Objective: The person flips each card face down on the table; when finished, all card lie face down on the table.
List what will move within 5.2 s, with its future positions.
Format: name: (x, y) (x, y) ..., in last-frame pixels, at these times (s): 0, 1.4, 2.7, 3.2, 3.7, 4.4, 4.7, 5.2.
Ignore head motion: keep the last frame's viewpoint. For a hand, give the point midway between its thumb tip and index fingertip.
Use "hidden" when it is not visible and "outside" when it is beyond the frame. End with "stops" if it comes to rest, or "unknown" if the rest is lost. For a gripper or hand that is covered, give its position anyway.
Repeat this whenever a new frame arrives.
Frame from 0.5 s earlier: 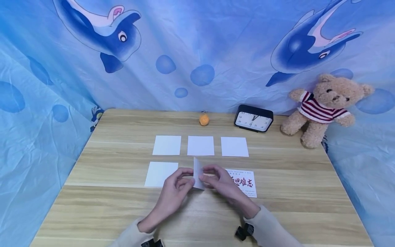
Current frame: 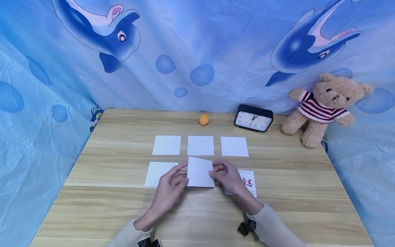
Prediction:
left hand: (184, 174) (183, 178) (212, 185) (224, 187) (226, 188) (225, 189) (228, 190) (236, 188)
right hand: (207, 169) (211, 170) (244, 173) (254, 178) (257, 183) (259, 183) (255, 181) (248, 178)

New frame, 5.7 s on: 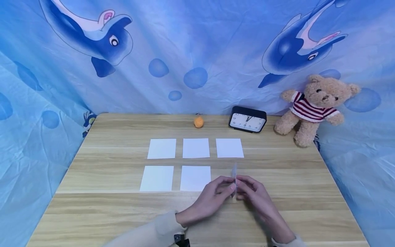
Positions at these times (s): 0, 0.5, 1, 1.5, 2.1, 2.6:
left hand: (232, 184) (228, 183) (219, 177) (215, 175) (217, 179) (215, 182)
right hand: (233, 181) (235, 179) (239, 177) (242, 174) stops

